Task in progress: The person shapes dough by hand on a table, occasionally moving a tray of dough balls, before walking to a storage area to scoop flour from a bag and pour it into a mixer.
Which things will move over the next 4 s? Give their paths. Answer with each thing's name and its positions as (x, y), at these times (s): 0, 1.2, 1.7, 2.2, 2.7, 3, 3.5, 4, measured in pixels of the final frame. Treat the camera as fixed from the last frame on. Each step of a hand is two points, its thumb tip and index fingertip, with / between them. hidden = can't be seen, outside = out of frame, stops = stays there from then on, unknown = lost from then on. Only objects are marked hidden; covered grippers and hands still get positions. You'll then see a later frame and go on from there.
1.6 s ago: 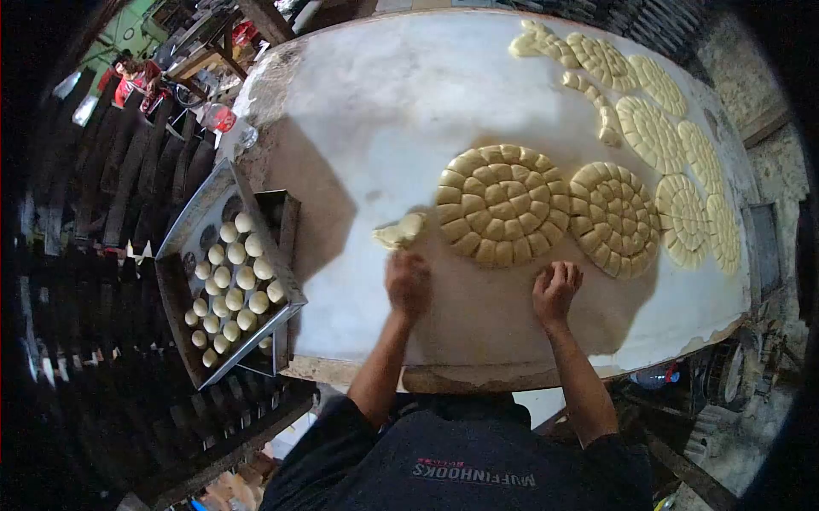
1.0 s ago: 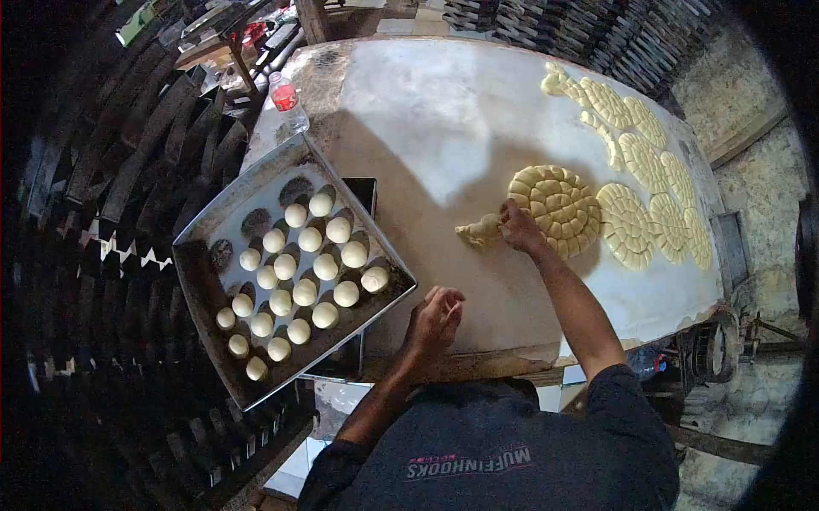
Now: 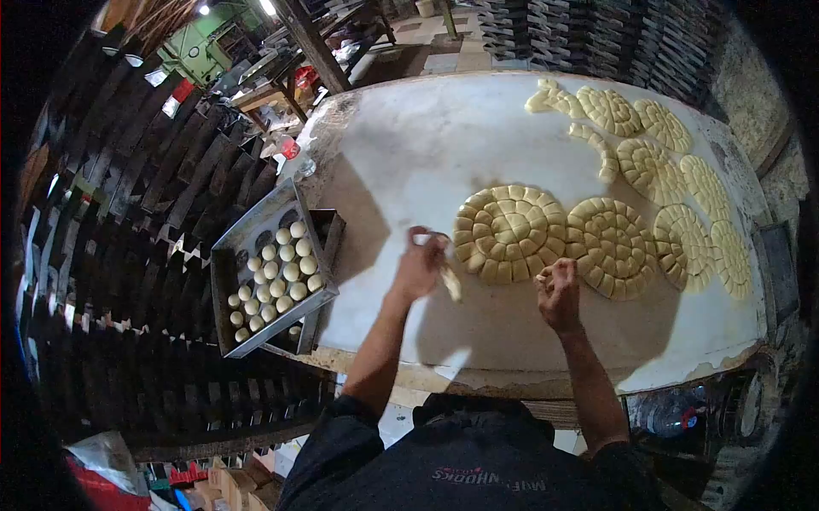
irregular dough scrap: (449, 277) (429, 258) stops
dough ball: (543, 277) hidden hidden (229, 259) hidden hidden hidden hidden
dough ball: hidden hidden hidden hidden hidden hidden (604, 164) (564, 250)
left hand: (442, 261)/(437, 249) (431, 314)/(429, 308) (414, 342)/(419, 325) (228, 284)/(226, 276) (262, 229)/(257, 203) (509, 200)/(514, 181) (620, 168)/(599, 158) (574, 261)/(570, 242)
right hand: (547, 277)/(550, 271) (538, 326)/(542, 320) (537, 324)/(540, 324) (229, 268)/(225, 253) (358, 240)/(362, 236) (588, 309)/(591, 310) (635, 328)/(638, 329) (612, 327)/(608, 321)

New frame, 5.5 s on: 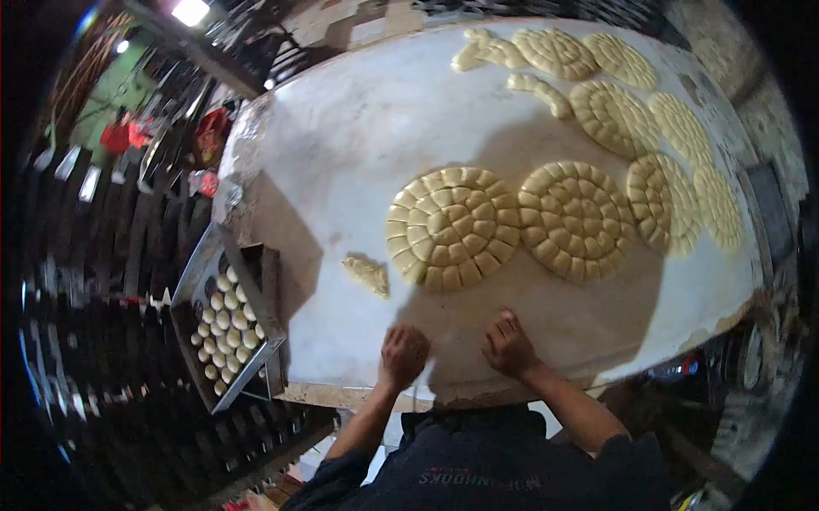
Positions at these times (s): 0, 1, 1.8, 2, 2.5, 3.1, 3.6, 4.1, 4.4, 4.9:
dough ball: (507, 319) (227, 261) hidden hidden hidden (226, 262) stops
dough ball: hidden hidden hidden hidden (532, 138) (404, 348) hidden hidden hidden hidden
dough ball: hidden hidden hidden hidden hidden (461, 336) (535, 345) (531, 315) (470, 309) (344, 290)
left hand: (417, 341)/(413, 336) (216, 253)/(211, 242) (491, 155)/(494, 142) (550, 119)/(541, 121) (547, 132)/(525, 128) (409, 365)/(385, 344) (375, 340)/(359, 329) (385, 334)/(378, 329) (402, 356)/(397, 352) (377, 369)/(377, 352)
right hand: (494, 338)/(498, 329) (198, 281)/(194, 264) (592, 307)/(595, 309) (609, 312)/(613, 312) (613, 293)/(617, 295) (441, 367)/(460, 348) (516, 348)/(530, 340) (515, 331)/(516, 319) (507, 344)/(508, 336) (504, 330)/(507, 328)

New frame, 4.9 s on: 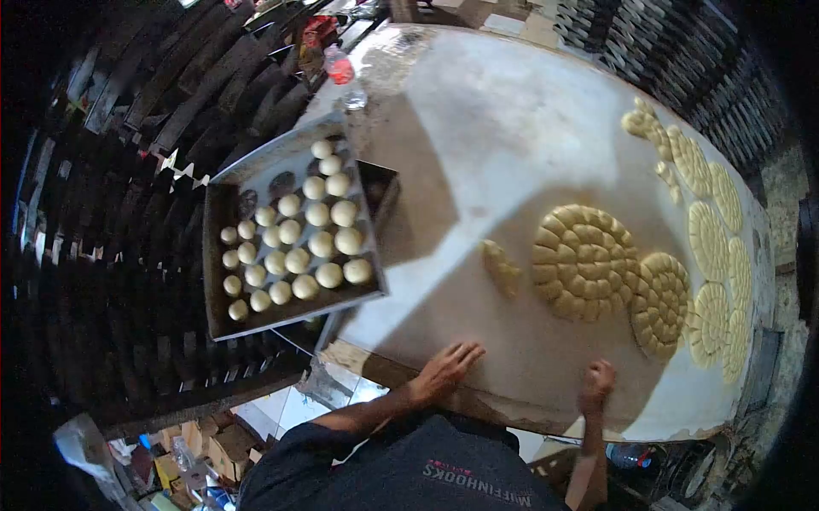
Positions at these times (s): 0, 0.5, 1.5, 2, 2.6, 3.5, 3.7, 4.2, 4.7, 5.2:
dough ball: (498, 276) (379, 182) hidden hidden (307, 169) stops
dough ball: hidden hidden (667, 175) (642, 184) (542, 379) hidden hidden hidden hidden (263, 168)
dough ball: hidden hidden hidden hidden (554, 362) (587, 388) (582, 350) (504, 304) (391, 240) (288, 183)
left hand: (465, 365)/(479, 350) (290, 161)/(287, 142) (641, 199)/(639, 176) (647, 188)/(638, 187) (546, 389)/(555, 371) (476, 350)/(477, 345) (519, 322)/(514, 317) (495, 303)/(494, 293) (283, 232)/(280, 199) (258, 150)/(250, 131)
right hand: (592, 371)/(592, 369) (331, 187)/(336, 161) (661, 403)/(659, 407) (659, 396)/(660, 399) (575, 390)/(578, 378) (596, 390)/(601, 382) (603, 357)/(609, 349) (618, 337)/(621, 339) (568, 332)/(580, 314) (296, 203)/(295, 193)

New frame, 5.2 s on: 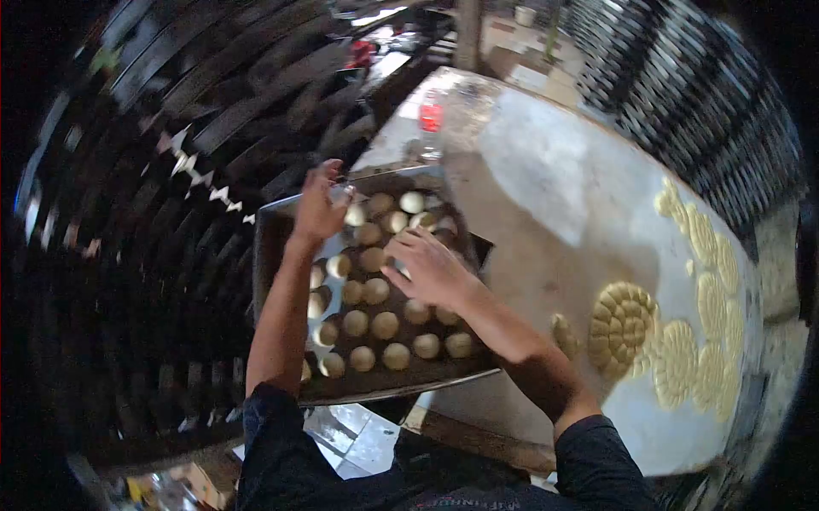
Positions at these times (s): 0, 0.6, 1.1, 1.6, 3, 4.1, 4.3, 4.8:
dough ball: hidden (663, 207) (663, 207) (661, 205) hidden hidden hidden (310, 211)
dough ball: (690, 267) (690, 267) (696, 299) (664, 430) (615, 427) (626, 428) (628, 428) (331, 234)
left hand: (353, 191)/(346, 165) (672, 306)/(672, 292) (655, 245)/(646, 223) (658, 207)/(652, 209) (571, 381)/(564, 374) (537, 410)/(551, 401) (492, 433)/(507, 415) (318, 207)/(307, 191)
right hand: (405, 267)/(405, 255) (692, 310)/(699, 300) (699, 302)/(703, 290) (662, 432)/(666, 431) (627, 408)/(631, 402) (613, 411)/(616, 409) (626, 416)/(627, 421) (327, 247)/(328, 229)

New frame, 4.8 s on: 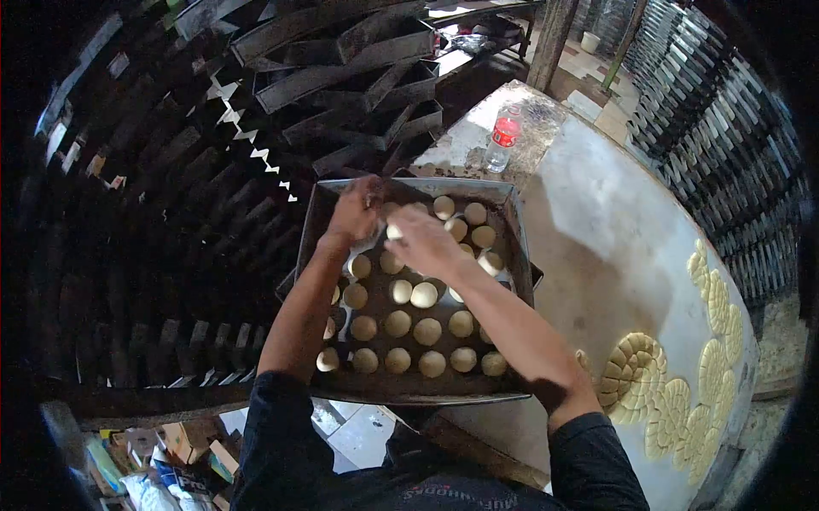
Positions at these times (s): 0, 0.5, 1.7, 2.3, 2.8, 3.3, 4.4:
dough ball: (376, 201) hidden hidden hidden hidden hidden (393, 214)
dough ball: hidden hidden (685, 265) (699, 399) (647, 478) (640, 481) (610, 479)
dough ball: hidden hidden hidden hidden (682, 256) (689, 271) (553, 449)
left hand: (383, 197)/(374, 178) (660, 322)/(663, 302) (691, 262)/(686, 259) (717, 368)/(711, 369) (687, 257)/(678, 248) (698, 267)/(692, 268) (566, 435)/(556, 429)
right hand: (390, 243)/(394, 224) (667, 387)/(666, 388) (679, 457)/(670, 461) (701, 401)/(695, 397) (650, 477)/(643, 480) (641, 480)/(636, 482) (620, 474)/(619, 473)

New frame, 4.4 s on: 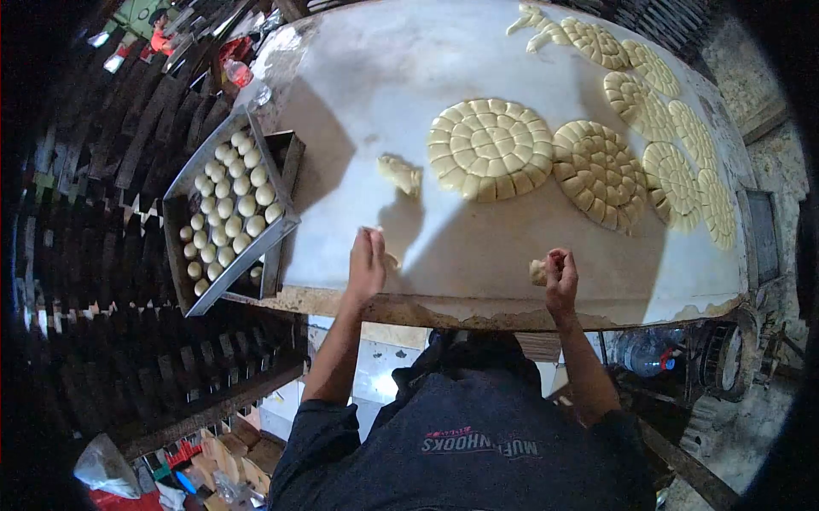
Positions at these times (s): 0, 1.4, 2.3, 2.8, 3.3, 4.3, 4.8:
dough ball: (540, 271) hidden (184, 168) hidden hidden hidden hidden
dough ball: (388, 259) hidden (179, 213) hidden hidden hidden hidden
dough ball: hidden hidden hidden hidden (551, 34) (600, 208) (653, 264)
left hand: (378, 234)/(378, 237) (416, 256)/(413, 249) (178, 218)/(179, 208) (188, 161)/(181, 137) (525, 82)/(517, 66) (651, 140)/(647, 143) (539, 42)/(528, 42)
right hand: (550, 258)/(551, 257) (528, 261)/(531, 252) (184, 174)/(180, 157) (282, 114)/(282, 107) (648, 203)/(650, 209) (640, 175)/(638, 168) (635, 271)/(632, 278)

